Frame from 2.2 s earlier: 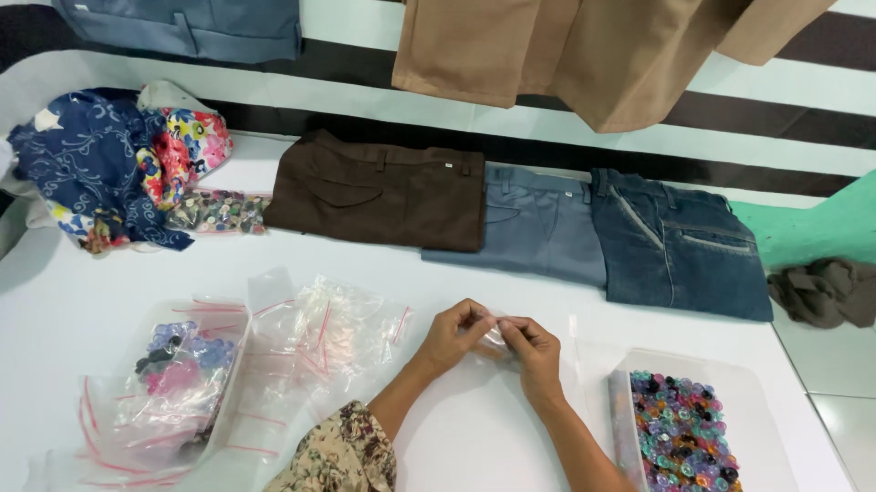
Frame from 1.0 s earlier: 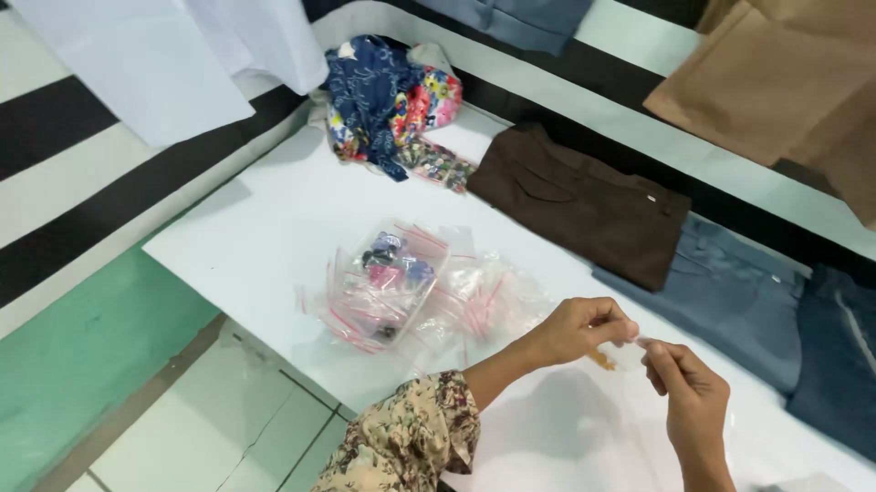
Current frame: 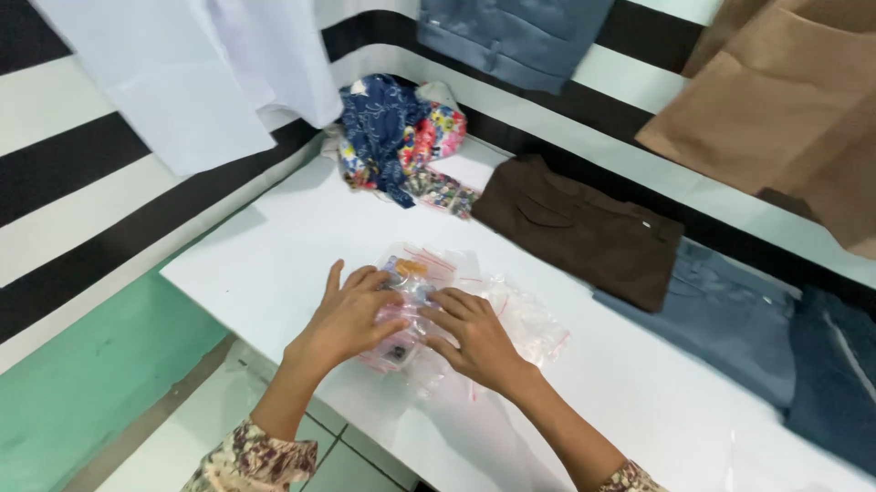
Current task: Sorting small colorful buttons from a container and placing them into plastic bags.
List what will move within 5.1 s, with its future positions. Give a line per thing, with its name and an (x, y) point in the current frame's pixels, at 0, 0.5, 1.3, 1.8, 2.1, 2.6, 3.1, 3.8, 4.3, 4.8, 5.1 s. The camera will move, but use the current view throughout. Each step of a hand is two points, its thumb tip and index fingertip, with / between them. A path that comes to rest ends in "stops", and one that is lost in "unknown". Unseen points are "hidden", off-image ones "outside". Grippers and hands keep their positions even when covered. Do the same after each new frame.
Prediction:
translucent purple button: hidden hidden hidden hidden hidden hidden hidden hidden hidden outside (651, 442)
left hand: (410, 323)/(400, 304) (648, 450)/(667, 436) outside outside outside outside outside outside outside outside (648, 447)/(644, 438)
right hand: (424, 337)/(418, 312) (671, 464)/(663, 439) outside outside outside outside outside outside outside outside (692, 476)/(695, 457)

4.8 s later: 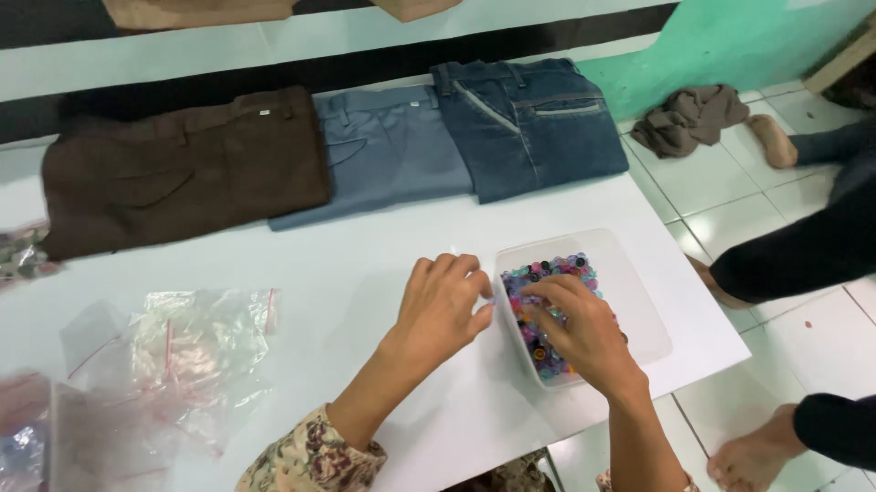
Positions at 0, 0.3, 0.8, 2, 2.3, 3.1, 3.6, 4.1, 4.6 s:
translucent purple button: (487, 299) (389, 321) (370, 334) stops
translucent purple button: hidden (413, 324) (390, 329) stops
left hand: (487, 309)/(481, 298) (387, 330)/(381, 324) (375, 343)/(366, 331) (530, 310)/(534, 311) (543, 306)/(546, 294) (376, 367)/(371, 359) (384, 362)/(375, 352) (522, 347)/(525, 352) (534, 335)/(534, 334)
right hand: (527, 310)/(521, 291) (414, 334)/(405, 318) (401, 331)/(394, 322) (564, 291)/(561, 285) (569, 288)/(564, 277) (409, 363)/(403, 352) (409, 369)/(407, 352) (569, 349)/(567, 346) (568, 356)/(565, 346)

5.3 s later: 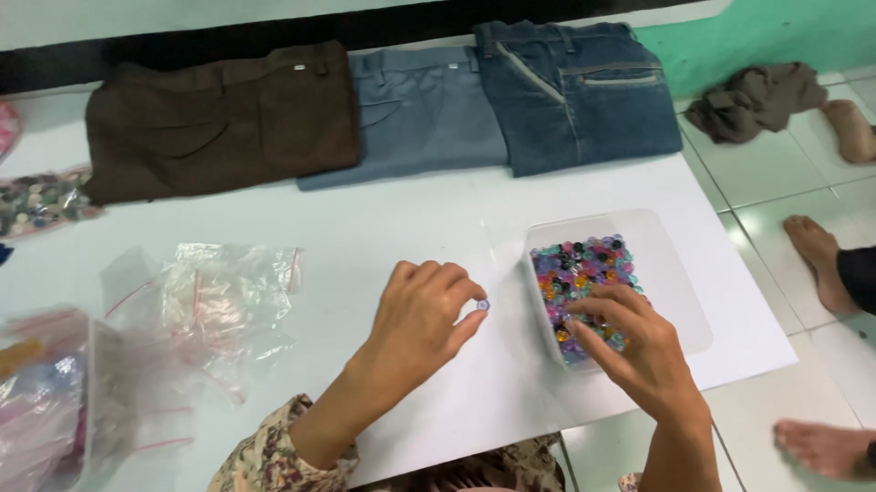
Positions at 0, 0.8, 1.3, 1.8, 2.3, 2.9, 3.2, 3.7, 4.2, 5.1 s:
translucent purple button: (482, 305) (391, 351) stops
translucent purple button: hidden hidden hidden hidden hidden hidden (501, 317) (389, 379) stops
translucent purple button: hidden hidden hidden hidden hidden hidden (557, 328) (420, 370) hidden hidden
left hand: (483, 313)/(480, 299) (394, 358)/(387, 344) (457, 331)/(459, 318) (562, 308)/(561, 309) (558, 295)/(557, 293) (569, 285)/(566, 281) (498, 312)/(483, 310) (386, 374)/(378, 377) (447, 356)/(445, 347) (556, 311)/(558, 311)
right hand: (573, 330)/(568, 311) (418, 354)/(418, 335) (549, 350)/(543, 329) (581, 326)/(584, 324) (583, 326)/(585, 322) (588, 326)/(593, 309) (552, 338)/(554, 319) (416, 379)/(416, 365) (524, 383)/(519, 365) (577, 339)/(587, 337)

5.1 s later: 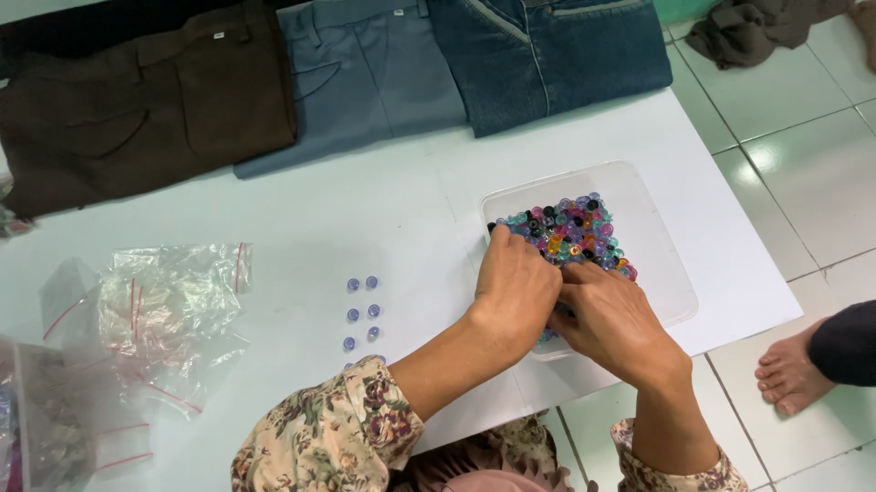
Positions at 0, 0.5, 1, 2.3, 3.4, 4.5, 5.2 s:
small clear zip bag with red seal: hidden hidden hidden (169, 428) (298, 301) (291, 305) (257, 290)
translucent purple button: hidden (425, 355) (352, 406) hidden (361, 419) stops
translucent purple button: hidden (491, 346) (381, 398) hidden (382, 399) stops
left hand: (524, 292)/(526, 290) (426, 364)/(413, 358) (348, 411)/(350, 401) (165, 459)/(169, 437) (320, 286)/(301, 293) (326, 325)/(315, 275) (278, 306)/(277, 261)
right hand: (549, 319)/(561, 316) (492, 363)/(487, 333) (376, 405)/(371, 391) (192, 420)/(189, 411) (307, 317)/(296, 299) (309, 322)/(291, 314) (348, 302)/(346, 283)

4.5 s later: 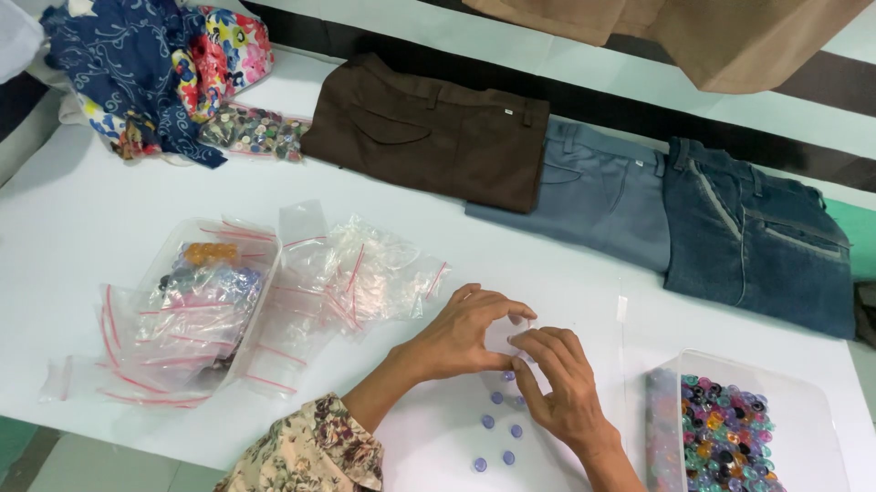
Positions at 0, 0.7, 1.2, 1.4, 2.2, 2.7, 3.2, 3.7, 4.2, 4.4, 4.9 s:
small clear zip bag with red seal: (506, 335) (496, 309) (504, 318) (507, 324) (498, 310) (499, 309) (511, 328) (508, 326) (498, 306) (500, 313) (514, 335)
translucent purple button: hidden (524, 346) (551, 327) (526, 329) hidden hidden hidden hidden hidden hidden hidden
translucent purple button: (508, 376) (508, 376) (508, 376) (508, 376) (508, 376) (508, 372) (545, 333) hidden hidden hidden hidden
translucent purple button: (497, 398) (497, 398) (497, 398) (497, 398) (497, 398) (497, 398) (497, 398) (497, 398) (494, 399) (513, 379) hidden
left hand: (521, 367)/(533, 322) (517, 333)/(517, 295) (521, 345)/(525, 304) (523, 352)/(529, 309) (517, 336)/(521, 296) (516, 334)/(520, 295) (525, 357)/(535, 313) (525, 353)/(533, 310) (514, 330)/(520, 294) (517, 338)/(524, 297) (535, 363)/(540, 316)
right hand: (519, 357)/(514, 343) (524, 355)/(521, 337) (550, 336)/(551, 320) (541, 339)/(543, 320) (539, 350)/(536, 334) (516, 379)/(504, 371) (546, 347)/(550, 327) (551, 345)/(552, 336) (497, 404)/(484, 402) (511, 389)/(504, 374) (539, 347)/(543, 325)

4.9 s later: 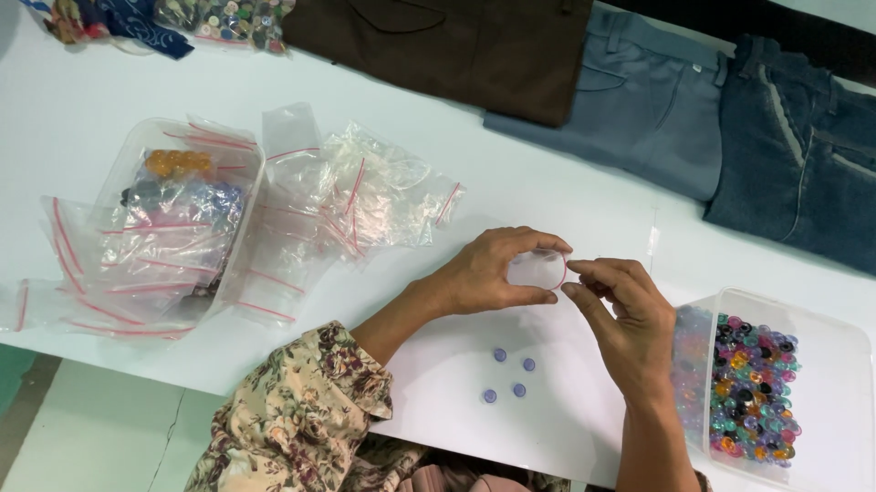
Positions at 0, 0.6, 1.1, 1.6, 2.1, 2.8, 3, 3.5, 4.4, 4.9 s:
translucent purple button: (500, 354) (500, 354) (501, 356) (602, 272) hidden hidden hidden hidden hidden hidden
translucent purple button: (489, 396) (489, 396) (489, 396) (489, 396) (489, 396) (496, 393) (491, 399) (594, 262) hidden hidden
left hand: (559, 303)/(569, 250) (550, 289)/(561, 235) (555, 284)/(566, 238) (559, 300)/(570, 248) (559, 305)/(570, 253) (556, 288)/(570, 243) (558, 289)/(572, 244) (555, 293)/(564, 240) (558, 298)/(568, 245) (550, 244)/(576, 228)
right hand: (565, 286)/(573, 262) (580, 292)/(574, 276) (505, 363)/(492, 354) (600, 287)/(602, 263) (596, 287)/(593, 265) (497, 412)/(485, 384) (492, 407)/(481, 400) (591, 274)/(593, 253) (599, 266)/(594, 247) (570, 275)/(574, 253)

